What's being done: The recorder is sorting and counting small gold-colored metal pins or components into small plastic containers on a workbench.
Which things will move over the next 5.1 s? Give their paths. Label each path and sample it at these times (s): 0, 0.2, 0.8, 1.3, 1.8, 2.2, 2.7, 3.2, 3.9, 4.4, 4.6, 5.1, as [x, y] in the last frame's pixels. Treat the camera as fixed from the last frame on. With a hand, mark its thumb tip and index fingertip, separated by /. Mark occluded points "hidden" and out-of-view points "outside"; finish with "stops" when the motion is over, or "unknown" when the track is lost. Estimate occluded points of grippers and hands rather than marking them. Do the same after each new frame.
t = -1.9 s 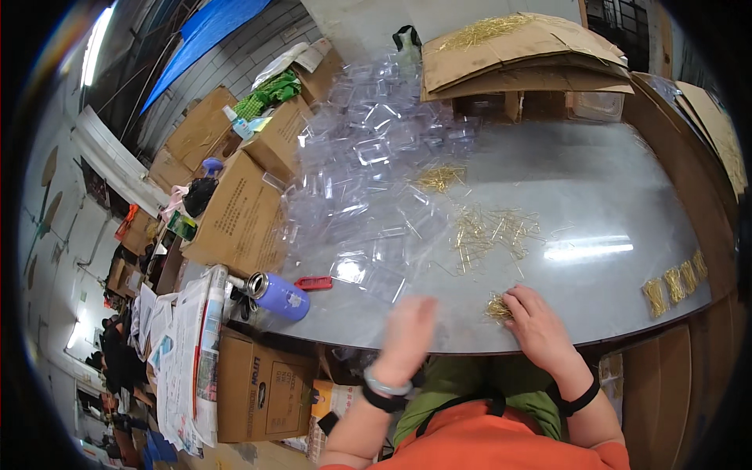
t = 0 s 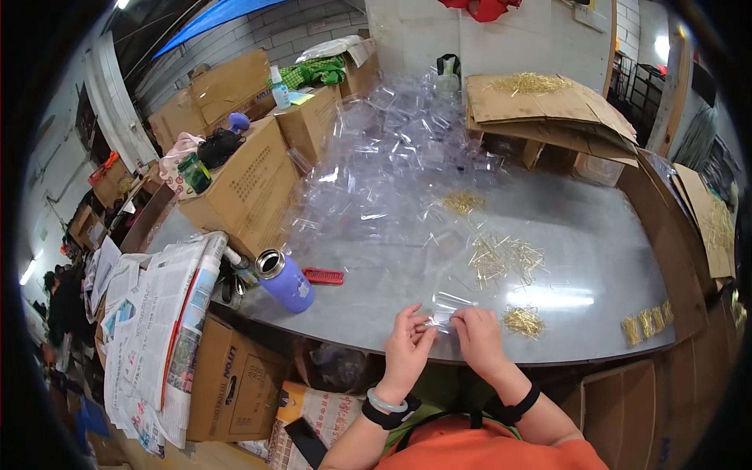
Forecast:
bunch of gold pins: [523, 321] [523, 321] [523, 321] [523, 321] [508, 323] [506, 328] [488, 342] [471, 388] [494, 338] [505, 337] stops
clear plastic container: [448, 313] [450, 311] [458, 318] hidden hidden hidden hidden hidden [495, 337] [508, 336] stops
clear plastic container: [448, 310] [451, 308] [460, 315] [423, 287] stops
left hand: [431, 328]/[419, 304] [428, 328]/[416, 307] [435, 329]/[433, 325] [393, 308]/[376, 297] [446, 322]/[455, 318] [465, 321]/[471, 315] [465, 389]/[474, 366] [476, 402]/[484, 361] [489, 359]/[484, 314] [502, 354]/[502, 318] [504, 352]/[504, 317] [505, 357]/[508, 314]
right hand: [451, 325]/[451, 320] [449, 335]/[446, 326] [452, 338]/[449, 330] [491, 327]/[495, 317] [507, 341]/[523, 304] [513, 342]/[518, 319] [498, 353]/[498, 331] [485, 395]/[483, 373] [502, 346]/[510, 317] [519, 348]/[528, 318] [524, 336]/[525, 317] [529, 330]/[525, 321]

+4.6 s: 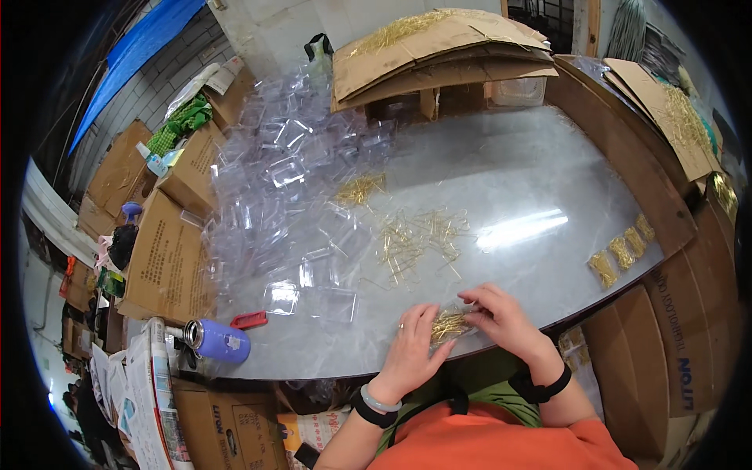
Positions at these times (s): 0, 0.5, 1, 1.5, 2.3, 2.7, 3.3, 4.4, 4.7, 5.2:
left hand: [450, 342]/[435, 306] [453, 346]/[438, 303] [452, 346]/[440, 310] [454, 347]/[447, 314] [456, 334]/[432, 306] [460, 339]/[439, 305] [462, 343]/[442, 306] [463, 350]/[436, 308] [463, 349]/[441, 314] [463, 347]/[443, 320]
right hand: [469, 317]/[462, 296] [471, 310]/[465, 301] [469, 341]/[460, 323] [467, 310]/[456, 286] [464, 341]/[466, 337] [470, 280]/[470, 270] [458, 322]/[457, 295] [463, 303]/[460, 291] [463, 303]/[461, 287] [471, 309]/[465, 292]

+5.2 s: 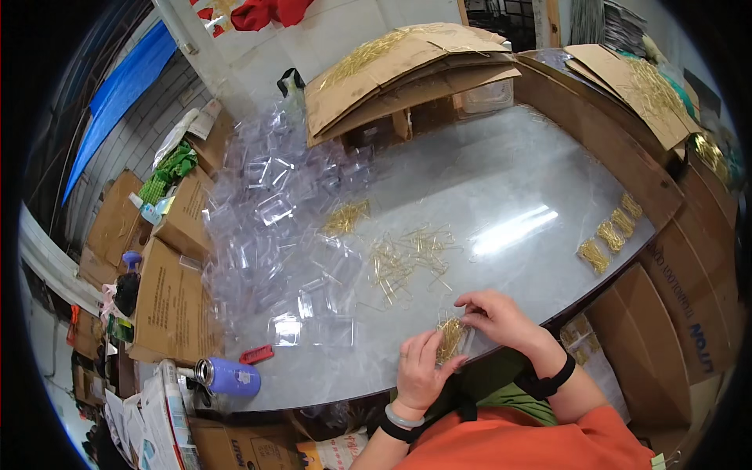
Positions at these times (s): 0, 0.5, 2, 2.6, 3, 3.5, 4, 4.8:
left hand: [463, 356]/[439, 332] [462, 355]/[438, 329] [461, 354]/[438, 330] [463, 359]/[439, 336] [444, 359]/[429, 333] [414, 347]/[406, 324] [451, 344]/[429, 314] [452, 350]/[434, 323]
right hand: [465, 318]/[458, 303] [465, 328]/[455, 315] [460, 338]/[450, 307] [457, 340]/[452, 316] [448, 381]/[441, 322] [444, 346]/[446, 311] [459, 347]/[462, 295] [457, 335]/[446, 311]

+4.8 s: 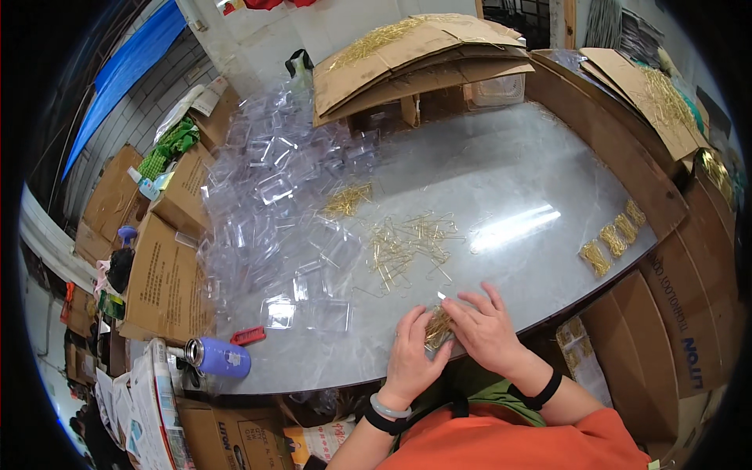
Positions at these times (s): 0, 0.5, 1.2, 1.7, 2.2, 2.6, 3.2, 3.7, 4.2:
bunch of gold pins: [438, 328] [438, 335] [429, 331] [433, 330] [454, 316] [451, 314] [462, 309] [453, 319] [454, 304]
clear plastic container: [438, 328] [437, 335] [429, 331] [433, 330] [453, 314] [451, 313] [462, 309] [453, 319] [454, 304]
left hand: [448, 342]/[431, 314] [447, 346]/[434, 316] [444, 352]/[403, 304] [428, 354]/[392, 299] [425, 340]/[411, 311] [438, 337]/[424, 311] [458, 333]/[437, 299] [455, 334]/[442, 302] [434, 316]/[407, 295]
right hand: [454, 327]/[445, 303] [454, 338]/[441, 311] [436, 360]/[430, 311] [428, 345]/[434, 308] [452, 331]/[458, 296] [453, 334]/[458, 296] [482, 322]/[489, 285] [476, 324]/[467, 306] [478, 301]/[480, 283]

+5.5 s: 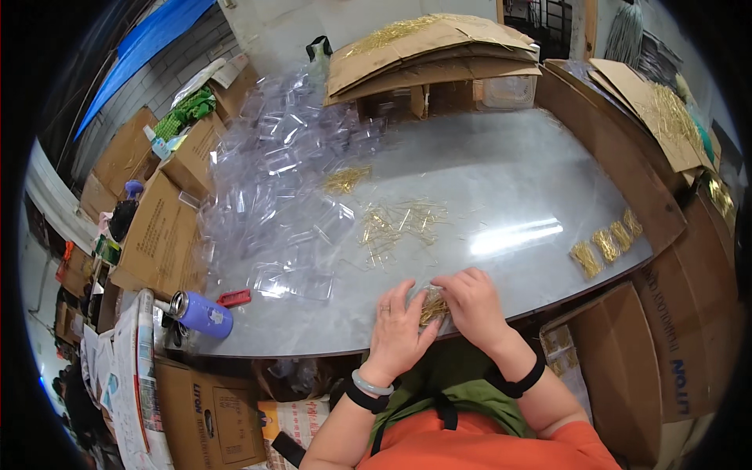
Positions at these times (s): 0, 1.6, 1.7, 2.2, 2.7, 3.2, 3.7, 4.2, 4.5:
bunch of gold pins: [432, 308] [428, 307] [432, 308] [428, 307] [429, 307] [414, 302] [415, 306] [436, 301] [432, 306]
clear plastic container: [431, 305] [428, 306] [432, 308] [428, 307] [429, 309] [414, 303] [417, 311] [436, 301] [433, 306]
left hand: [437, 320]/[425, 292] [444, 327]/[426, 298] [445, 328]/[428, 297] [445, 329]/[428, 298] [439, 326]/[424, 288] [370, 299]/[375, 273] [414, 307]/[411, 284] [443, 321]/[433, 292] [438, 329]/[431, 298]
right hand: [448, 290]/[443, 278] [451, 309]/[447, 291] [450, 299]/[450, 278] [451, 314]/[448, 287] [441, 314]/[449, 280] [418, 323]/[420, 291] [429, 321]/[430, 287] [448, 276]/[445, 250] [422, 245]/[419, 207]

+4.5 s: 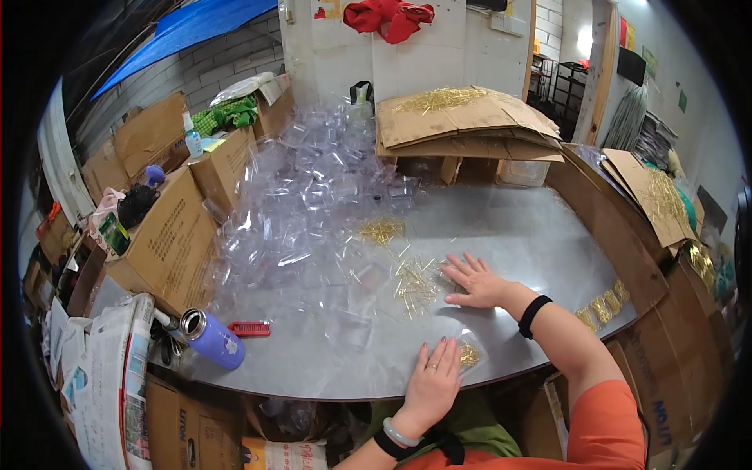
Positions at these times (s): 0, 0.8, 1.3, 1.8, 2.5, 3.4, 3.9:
bunch of gold pins: [466, 355] [416, 334] stops
clear plastic container: [468, 355] [416, 334] stops
bunch of loose gold pins: [447, 277] [487, 308] [483, 329] [464, 348] [476, 357] [476, 354] hidden
left hand: [460, 378]/[457, 349] [444, 390]/[445, 374] [456, 373]/[446, 344] [467, 373]/[444, 327] [467, 370]/[460, 335] [462, 365]/[462, 336] [456, 364]/[459, 328]
right hand: [447, 302]/[445, 267] [478, 343]/[476, 320] [490, 346]/[489, 325] [476, 363]/[467, 341] [478, 375]/[479, 334] [480, 360]/[468, 326] [464, 360]/[467, 327]

